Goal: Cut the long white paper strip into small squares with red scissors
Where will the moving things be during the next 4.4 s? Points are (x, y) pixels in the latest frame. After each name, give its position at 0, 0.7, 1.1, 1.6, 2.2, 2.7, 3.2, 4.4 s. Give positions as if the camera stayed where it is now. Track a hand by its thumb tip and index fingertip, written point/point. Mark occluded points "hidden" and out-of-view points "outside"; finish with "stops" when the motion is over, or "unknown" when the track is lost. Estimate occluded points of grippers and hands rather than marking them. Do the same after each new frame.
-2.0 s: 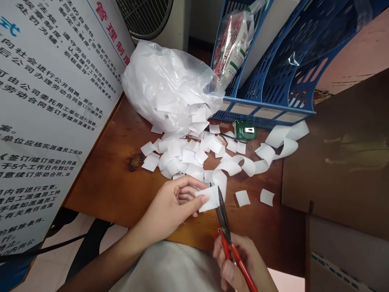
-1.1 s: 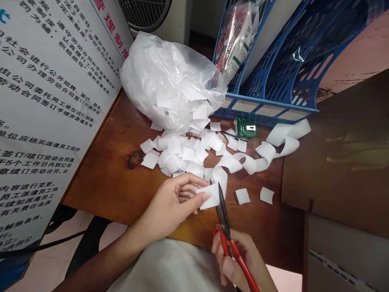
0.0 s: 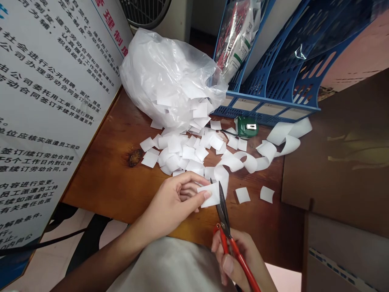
red-handled scissors: (228, 234) (226, 236) (224, 237) (224, 238) (228, 236) (236, 225) hidden hidden
long white paper strip: (259, 160) (259, 160) (259, 161) (259, 160) (274, 154) (274, 154) (282, 149) hidden
small white paper square: (210, 195) (208, 196) (207, 196) (206, 198) (207, 193) (195, 154) (210, 151) (217, 291)
left hand: (212, 192)/(209, 188) (211, 193)/(208, 189) (210, 194)/(208, 189) (210, 196)/(207, 191) (211, 190)/(207, 186) (192, 160)/(187, 161) (211, 155)/(208, 155) outside
right hand: (220, 258)/(216, 250) (216, 244)/(217, 258) (212, 244)/(217, 261) (212, 248)/(216, 264) (208, 234)/(213, 252) (222, 213)/(220, 206) (247, 167)/(248, 157) unknown

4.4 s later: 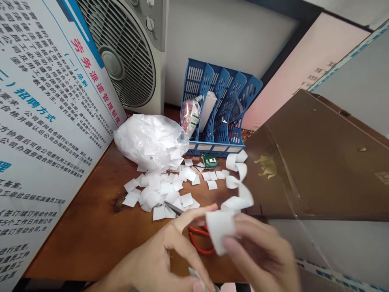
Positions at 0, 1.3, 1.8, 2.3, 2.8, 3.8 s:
long white paper strip: hidden (215, 208) (219, 227) (228, 183) (223, 185) (220, 188)
small white paper square: (196, 277) (188, 250) (190, 249) (184, 216) (190, 207) (194, 232)
left hand: (207, 285)/(215, 286) (194, 254)/(198, 261) (195, 247)/(199, 253) (187, 215)/(191, 216) (193, 206)/(196, 206) (202, 238)/(207, 202)

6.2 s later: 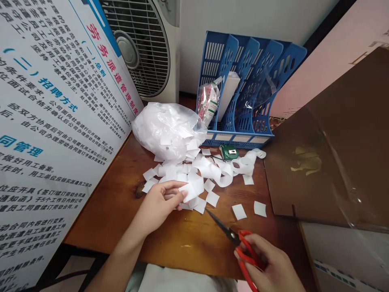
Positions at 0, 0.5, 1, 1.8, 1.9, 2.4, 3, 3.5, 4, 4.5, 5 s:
red-handled scissors: (237, 240) (232, 247) (227, 254) (223, 247) (223, 247) (222, 248) (220, 248) (218, 247) (224, 246) (206, 238) (206, 238)
long white paper strip: (222, 171) (224, 178) (227, 178) (226, 178) (226, 179) (226, 179) (227, 180) (227, 180) (229, 180) (229, 180) (230, 170)
small white paper square: (187, 193) (186, 199) (199, 205) (202, 208) (202, 208) (201, 209) (201, 210) (200, 209) (191, 199) (185, 186) (188, 199)
left hand: (189, 191)/(188, 187) (187, 198)/(189, 193) (200, 203)/(200, 197) (202, 206)/(202, 200) (202, 206)/(202, 200) (201, 206)/(200, 202) (201, 207)/(200, 202) (201, 206)/(199, 203) (191, 198)/(188, 193) (183, 184)/(185, 183) (190, 194)/(189, 189)

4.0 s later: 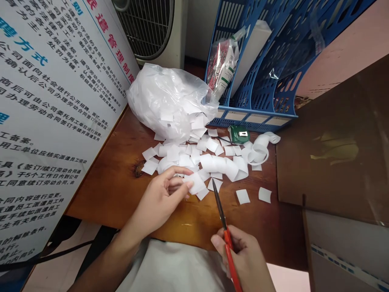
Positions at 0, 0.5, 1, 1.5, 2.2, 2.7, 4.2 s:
red-handled scissors: (226, 230) (210, 226) stops
long white paper strip: (238, 166) (238, 166) (242, 155) (243, 158) (245, 164) (241, 168) (245, 171)
small white paper square: (194, 183) (189, 169) (191, 183) (208, 206) (213, 202) (214, 200) (207, 205)
left hand: (194, 183)/(191, 176) (186, 167)/(188, 166) (194, 179)/(192, 173) (210, 201)/(205, 192) (216, 199)/(208, 199) (216, 207)/(214, 196) (211, 212)/(210, 199)
right hand: (210, 234)/(222, 251) (219, 193)/(220, 189) (213, 169)/(214, 171) unknown

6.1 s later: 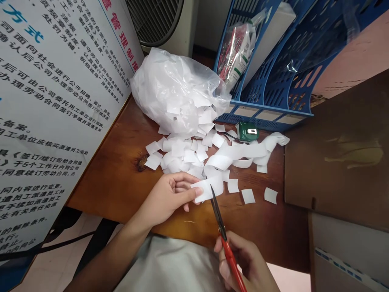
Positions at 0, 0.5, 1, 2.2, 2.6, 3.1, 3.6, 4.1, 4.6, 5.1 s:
red-handled scissors: (224, 238) (226, 233) (227, 234) (222, 234) (221, 235) (217, 215) (223, 225) stops
long white paper strip: (239, 152) (238, 152) (238, 152) (240, 153) (243, 154) (243, 154) (243, 154) (248, 153) (251, 162) (251, 163)
small white paper square: (201, 191) (204, 194) (204, 195) (204, 195) (202, 195) (191, 171) (191, 162) (194, 159) (217, 205) (217, 201)
left hand: (205, 190)/(203, 187) (207, 192)/(205, 187) (207, 193)/(206, 189) (206, 194)/(203, 190) (207, 194)/(203, 190) (188, 171)/(184, 171) (191, 164)/(188, 164) (191, 161)/(191, 161) (217, 202)/(216, 204) (223, 198)/(217, 177)
right hand: (219, 256)/(214, 252) (220, 252)/(220, 253) (223, 252)/(220, 251) (214, 250)/(216, 256) (209, 246)/(218, 260) (222, 225)/(221, 217) (221, 189)/(228, 178) (227, 179)/(233, 183) (233, 204)/(224, 185) (226, 199)/(222, 190)

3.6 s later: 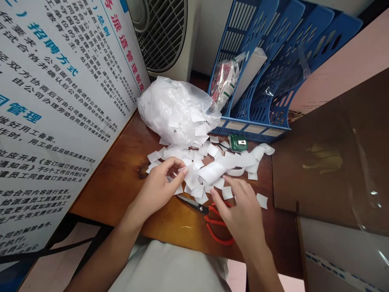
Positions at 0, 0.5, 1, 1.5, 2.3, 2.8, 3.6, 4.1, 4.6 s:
long white paper strip: (234, 162) (237, 161) (239, 168) (239, 169) (238, 169) (238, 169) (237, 170) (238, 170) (230, 167)
small white paper square: (188, 169) (191, 166) (211, 205) (212, 203) (215, 200) (216, 202) (213, 206) (208, 210) (191, 184)
left hand: (189, 170)/(186, 171) (189, 168)/(188, 168) (211, 202)/(211, 204) (216, 200)/(211, 182) (216, 201)/(209, 172) (217, 202)/(209, 176) (215, 206)/(212, 192) (213, 211)/(220, 211) (195, 186)/(198, 185)
right hand: (215, 194)/(221, 183) (220, 184)/(225, 187) (226, 206)/(217, 189) (219, 201)/(216, 193) (221, 201)/(219, 191) (220, 203)/(219, 206) (217, 204)/(215, 209) (215, 205)/(216, 210) (230, 230)/(217, 213)

